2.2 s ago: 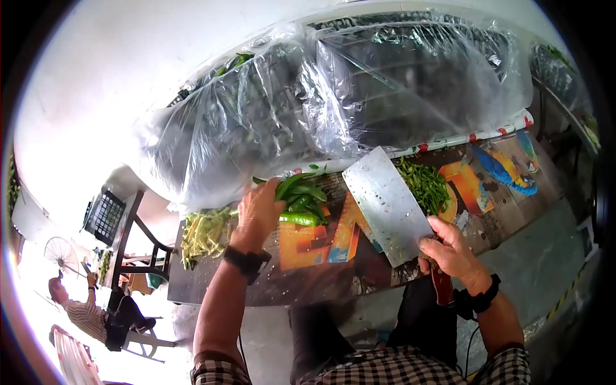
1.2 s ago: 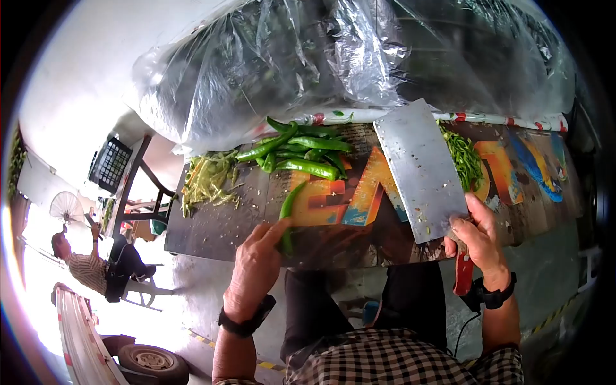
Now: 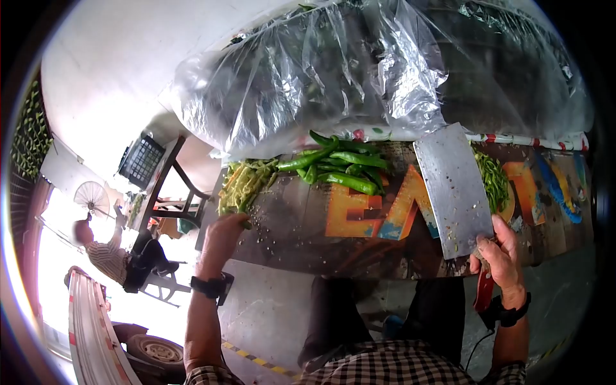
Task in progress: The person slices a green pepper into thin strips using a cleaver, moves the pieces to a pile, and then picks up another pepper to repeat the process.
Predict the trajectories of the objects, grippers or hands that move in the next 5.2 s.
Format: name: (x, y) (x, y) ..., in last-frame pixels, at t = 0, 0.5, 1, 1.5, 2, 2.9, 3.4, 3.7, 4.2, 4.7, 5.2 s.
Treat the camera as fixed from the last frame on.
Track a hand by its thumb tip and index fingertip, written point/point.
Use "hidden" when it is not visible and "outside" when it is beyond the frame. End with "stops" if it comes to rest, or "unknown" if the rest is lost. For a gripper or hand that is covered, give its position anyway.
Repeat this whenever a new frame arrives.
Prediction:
cleaver with red handle: (460, 206) (458, 207) (459, 212) (424, 246) (416, 250) (485, 229) (445, 246) (483, 226) (468, 229) (519, 211) (521, 207)
long green pepper: (244, 223) (359, 241) (369, 249) (365, 250) (364, 251) (366, 249) (359, 250) (349, 256) (360, 250) (418, 178) (439, 170)
left hand: (241, 226)/(247, 215) (356, 248)/(360, 236) (383, 252)/(388, 245) (387, 252)/(390, 250) (385, 255)/(389, 249) (369, 248)/(375, 232) (366, 250)/(373, 237) (366, 255)/(374, 239) (359, 254)/(369, 238) (426, 188)/(431, 170) (442, 179)/(441, 164)
right hand: (480, 240)/(472, 226) (481, 240)/(474, 226) (475, 243)/(468, 232) (449, 274)/(454, 264) (443, 285)/(452, 276) (504, 260)/(495, 249) (463, 263)/(459, 259) (495, 247)/(489, 239) (486, 251)/(477, 245) (526, 234)/(521, 219) (526, 233)/(521, 215)

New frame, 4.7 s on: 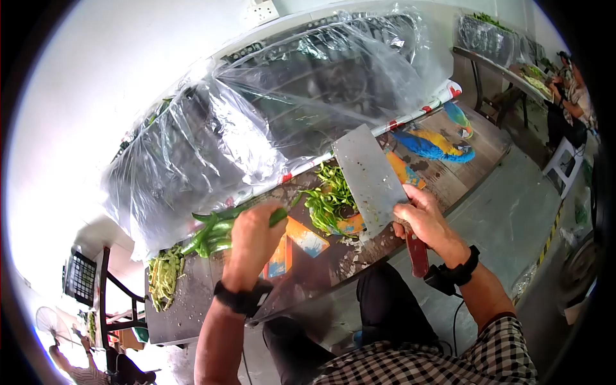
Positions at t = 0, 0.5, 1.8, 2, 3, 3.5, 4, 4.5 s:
cleaver with red handle: (379, 194) (380, 191) (354, 203) (332, 233) (306, 265) (318, 268) (318, 287) (318, 290)
long green pepper: (273, 218) (298, 202) (231, 310) (238, 294) (242, 293) (256, 279) stops
left hand: (282, 223)/(282, 207) (303, 207)/(298, 196) (237, 313)/(231, 299) (253, 290)/(248, 280) (233, 277)/(231, 268) (256, 281)/(254, 274) stops
right hand: (396, 208)/(387, 199) (396, 207)/(385, 196) (375, 211)/(368, 208) (359, 240)/(351, 236) (340, 280)/(331, 272) (347, 282)/(343, 281) (344, 304)/(337, 300) (343, 304)/(334, 298)

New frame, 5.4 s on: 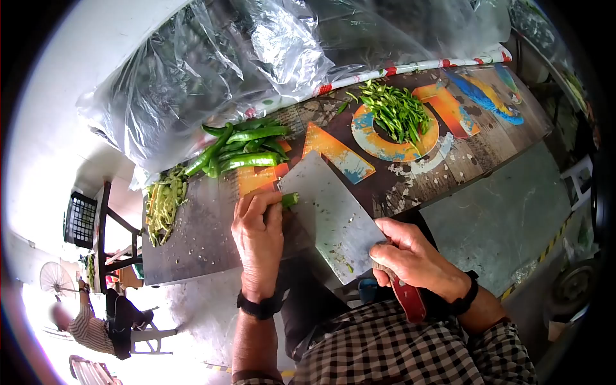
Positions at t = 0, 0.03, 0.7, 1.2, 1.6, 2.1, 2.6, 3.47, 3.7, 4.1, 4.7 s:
cleaver with red handle: (345, 230) (344, 230) (328, 238) (322, 239) (308, 252) (299, 254) (295, 255) (291, 256) (306, 231) (346, 185) (365, 155)
long green pepper: (279, 203) (279, 202) (267, 209) (265, 208) (270, 219) (268, 211) (265, 208) (258, 223) (256, 227) (269, 212) (279, 198)
left hand: (275, 206)/(275, 198) (274, 206)/(275, 198) (250, 219)/(253, 207) (244, 233)/(245, 219) (243, 234)/(246, 220) (241, 233)/(244, 223) (239, 233)/(241, 222) (204, 225)/(206, 214) (200, 219)/(199, 212) (257, 226)/(253, 215) (266, 218)/(265, 208)
right hand: (374, 249)/(368, 252) (373, 249)/(365, 250) (354, 256)/(344, 253) (348, 258)/(340, 252) (335, 268)/(324, 264) (321, 268)/(317, 262) (314, 267)/(308, 255) (322, 267)/(309, 259) (341, 248)/(322, 232) (391, 211)/(374, 192) (418, 175)/(400, 155)

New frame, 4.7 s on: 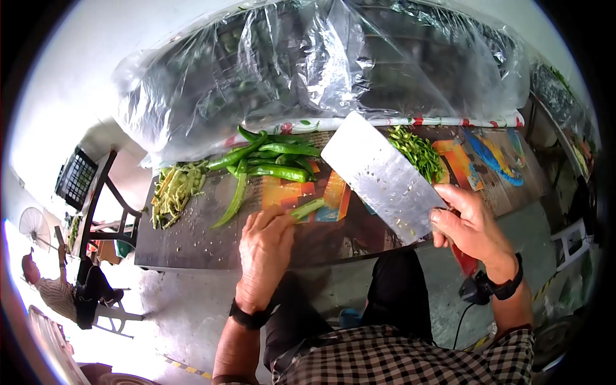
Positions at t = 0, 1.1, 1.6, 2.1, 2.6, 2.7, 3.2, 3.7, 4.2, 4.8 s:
cleaver with red handle: (394, 191) (375, 222) (394, 223) (402, 219) (413, 219) (412, 219) (397, 231) (384, 234) (400, 229) (406, 236)
long green pepper: (299, 213) (320, 206) (317, 202) (315, 210) (316, 215) (320, 216) (319, 223) (320, 223) (323, 221) (326, 224)
left hand: (289, 228)/(290, 218) (312, 221)/(318, 208) (305, 212)/(311, 205) (304, 215)/(307, 209) (311, 217)/(308, 216) (316, 215)/(313, 216) (312, 218)/(308, 211) (313, 216)/(311, 214) (313, 219)/(312, 211) (320, 224)/(320, 218)
right hand: (433, 214)/(421, 196) (409, 245)/(395, 230) (428, 253)/(414, 236) (436, 253)/(427, 233) (450, 249)/(446, 226) (450, 248)/(445, 225) (444, 247)/(430, 227) (441, 245)/(424, 230) (438, 245)/(429, 225) (442, 258)/(431, 247)

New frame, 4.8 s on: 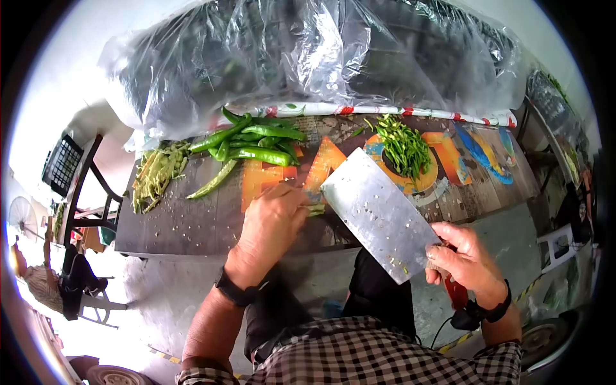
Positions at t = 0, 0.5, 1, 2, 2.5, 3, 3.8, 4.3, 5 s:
cleaver with red handle: (392, 226) (383, 248) (380, 252) (382, 259) (379, 253) (377, 247) (379, 248) (378, 248) (409, 218)
long green pepper: (308, 211) (305, 208) (305, 213) (308, 211) (303, 211) (306, 207) (299, 212) (285, 217) (300, 207)
left hand: (302, 210)/(302, 203) (303, 201)/(299, 201) (301, 206)/(300, 204) (304, 213)/(303, 206) (306, 212)/(305, 200) (306, 208)/(302, 201) (300, 195)/(302, 190) (201, 180)/(200, 180) (290, 216)/(292, 209)
right hand: (429, 250)/(418, 238) (417, 267)/(401, 253) (414, 269)/(400, 259) (416, 275)/(402, 267) (412, 263)/(398, 257) (409, 265)/(395, 255) (410, 257)/(394, 253) (410, 259)/(396, 254) (439, 241)/(427, 223)

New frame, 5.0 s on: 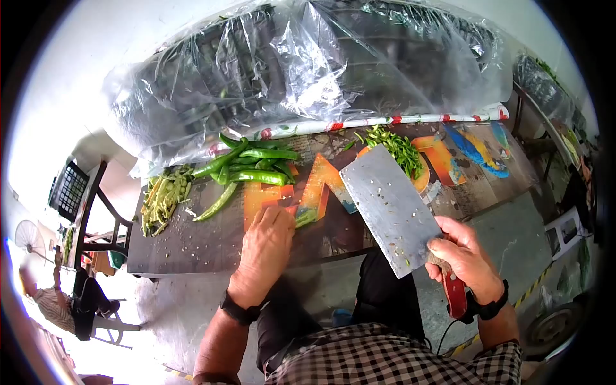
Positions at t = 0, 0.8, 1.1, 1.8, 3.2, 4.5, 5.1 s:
cleaver with red handle: (400, 224) (358, 198) (337, 205) (336, 216) (326, 215) (314, 210) (321, 207)
left hand: (289, 232)/(290, 224) (298, 249)/(306, 226) (316, 253)/(323, 229) (326, 253)/(324, 226) (327, 254)/(324, 226) (322, 252)/(321, 228) (322, 252)/(321, 229)
right hand: (431, 243)/(419, 227) (404, 216)/(394, 195) (384, 219)/(369, 202) (377, 224)/(361, 209) (369, 226)/(366, 218) (357, 222)/(355, 212) (361, 223)/(360, 213)

